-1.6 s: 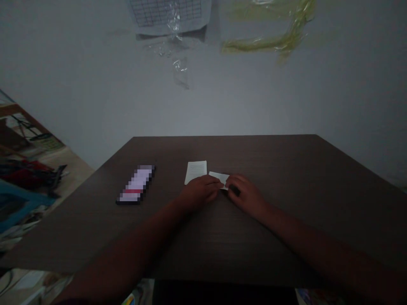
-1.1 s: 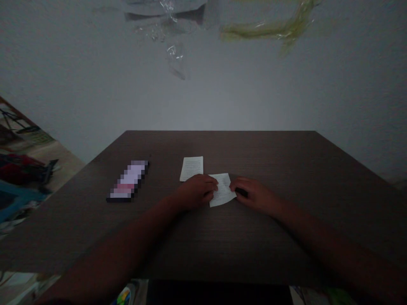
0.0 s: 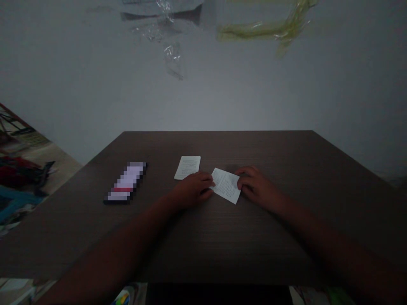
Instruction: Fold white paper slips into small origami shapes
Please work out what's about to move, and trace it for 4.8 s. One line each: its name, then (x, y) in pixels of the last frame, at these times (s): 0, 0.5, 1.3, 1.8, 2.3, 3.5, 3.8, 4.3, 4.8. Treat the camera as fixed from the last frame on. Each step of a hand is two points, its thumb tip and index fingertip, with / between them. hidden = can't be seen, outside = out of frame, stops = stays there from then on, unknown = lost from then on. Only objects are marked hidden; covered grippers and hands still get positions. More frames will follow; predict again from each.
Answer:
left hand: (209, 192)/(214, 189) (214, 200)/(218, 198) (213, 202)/(219, 198) (213, 202)/(219, 197) (213, 201)/(219, 198) (207, 195)/(214, 197) stops
right hand: (240, 186)/(237, 191) (241, 178)/(236, 179) (239, 182)/(236, 185) (233, 185)/(230, 185) (231, 189)/(224, 189) (230, 195)/(220, 194) (229, 198)/(217, 192) (228, 199)/(216, 194) (228, 199)/(215, 196)

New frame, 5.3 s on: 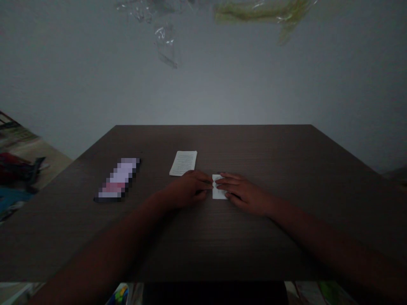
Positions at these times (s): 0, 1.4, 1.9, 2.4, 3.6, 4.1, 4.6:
left hand: (202, 193)/(211, 195) (202, 195)/(214, 196) (204, 196)/(213, 198) (202, 194)/(213, 188) (199, 188)/(211, 183) stops
right hand: (223, 196)/(211, 192) (222, 196)/(210, 189) (222, 198)/(208, 184) (221, 199)/(207, 187) stops

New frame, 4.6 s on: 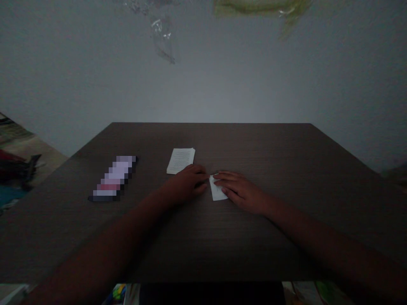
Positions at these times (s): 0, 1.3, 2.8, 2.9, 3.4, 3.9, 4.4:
left hand: (203, 185)/(209, 183) (203, 190)/(208, 186) (208, 200)/(210, 185) stops
right hand: (219, 191)/(207, 186) (219, 196)/(208, 189) (218, 198)/(207, 189) stops

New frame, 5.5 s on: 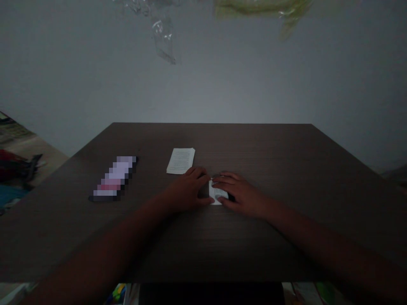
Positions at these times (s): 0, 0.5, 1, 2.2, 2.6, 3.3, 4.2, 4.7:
right hand: (216, 200)/(207, 189) (221, 200)/(213, 189) (225, 201)/(217, 193) (223, 184)/(221, 181) (222, 190)/(215, 187) (222, 195)/(213, 186) (225, 208)/(213, 188) (223, 194)/(220, 187)

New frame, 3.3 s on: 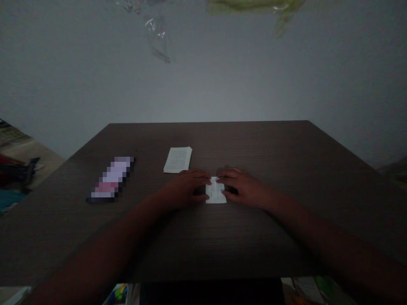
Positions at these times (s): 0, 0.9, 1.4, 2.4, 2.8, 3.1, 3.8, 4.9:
left hand: (203, 196)/(210, 186) (204, 199)/(212, 188) (212, 202)/(213, 188) (213, 203)/(215, 188) (214, 203)/(217, 191) (216, 205)/(217, 190) (215, 202)/(216, 183) (211, 197)/(217, 184)
right hand: (221, 193)/(212, 185) (224, 206)/(211, 187) (222, 192)/(218, 185) (223, 183)/(221, 181) (221, 201)/(219, 190) (223, 185)/(226, 180) (222, 183)/(219, 183) (222, 203)/(221, 208)

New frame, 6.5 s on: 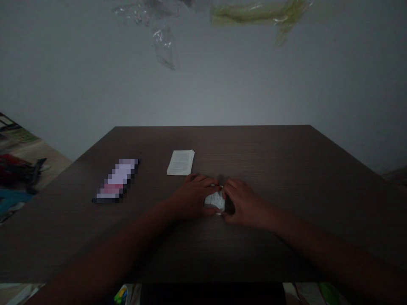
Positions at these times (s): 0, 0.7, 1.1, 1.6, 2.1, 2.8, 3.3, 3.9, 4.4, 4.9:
left hand: (215, 211)/(220, 195) (215, 211)/(222, 191) (215, 211)/(222, 191) (216, 211)/(222, 191) (216, 211)/(222, 191) (216, 211)/(222, 191) (214, 208)/(223, 192) (214, 210)/(223, 191) (215, 209)/(221, 190) (214, 204)/(220, 186)
right hand: (221, 214)/(222, 203) (226, 185)/(231, 181) (225, 207)/(228, 200) (227, 210)/(227, 203) (227, 200)/(231, 194) (227, 192)/(231, 188) (225, 200)/(230, 194) (225, 201)/(230, 197) (228, 188)/(232, 186) (224, 188)/(220, 186)

